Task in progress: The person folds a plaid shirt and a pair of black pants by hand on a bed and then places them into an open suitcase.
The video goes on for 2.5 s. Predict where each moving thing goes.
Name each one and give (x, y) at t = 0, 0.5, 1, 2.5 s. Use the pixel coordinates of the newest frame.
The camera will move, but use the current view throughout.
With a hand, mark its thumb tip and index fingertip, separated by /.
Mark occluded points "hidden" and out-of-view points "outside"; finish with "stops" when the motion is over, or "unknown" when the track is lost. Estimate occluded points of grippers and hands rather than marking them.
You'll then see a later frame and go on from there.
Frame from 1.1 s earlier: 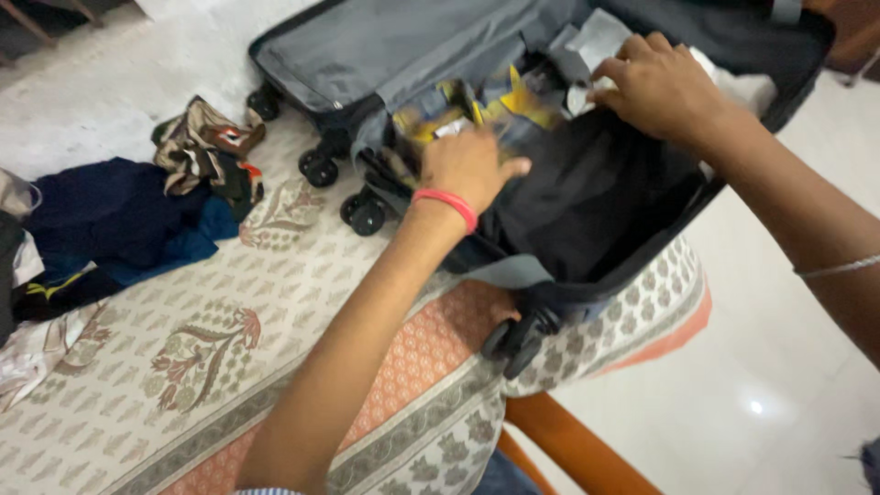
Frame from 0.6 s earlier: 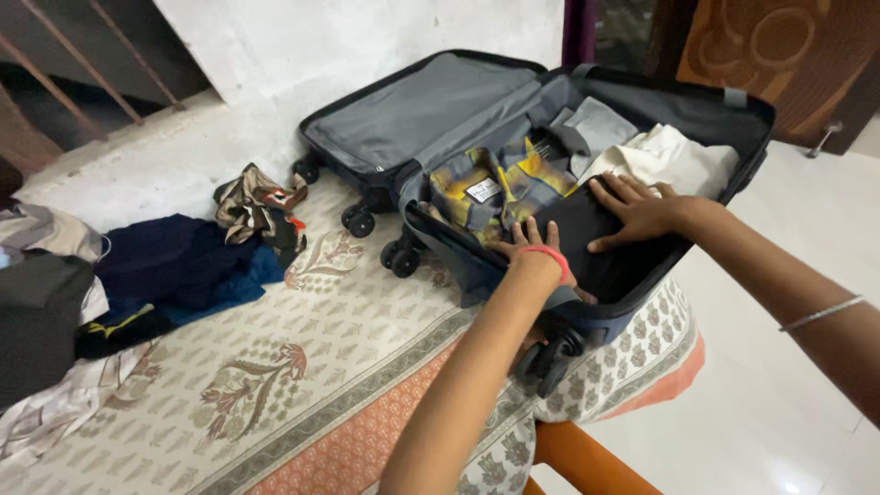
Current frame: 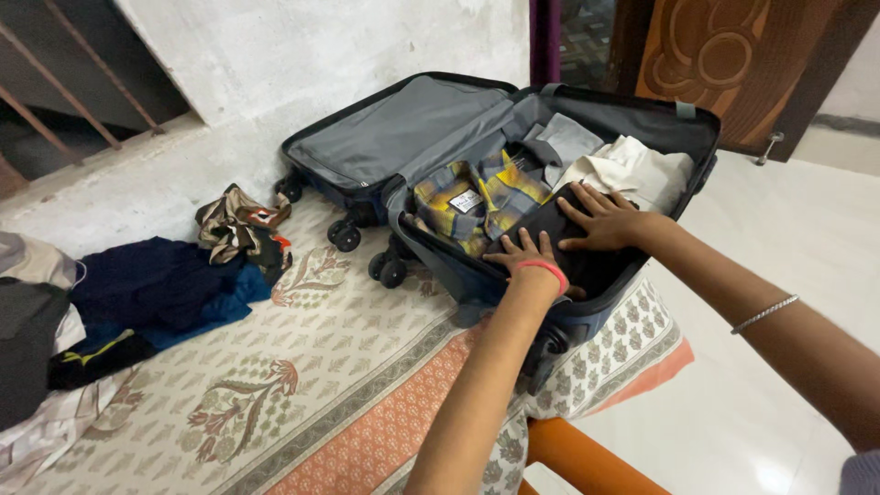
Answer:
left hand: (583, 296)/(541, 231) (584, 300)/(539, 234) (596, 308)/(586, 242) (214, 338)/(178, 304)
right hand: (564, 252)/(561, 204) (558, 248)/(545, 213) (603, 247)/(580, 206) (198, 307)/(160, 293)

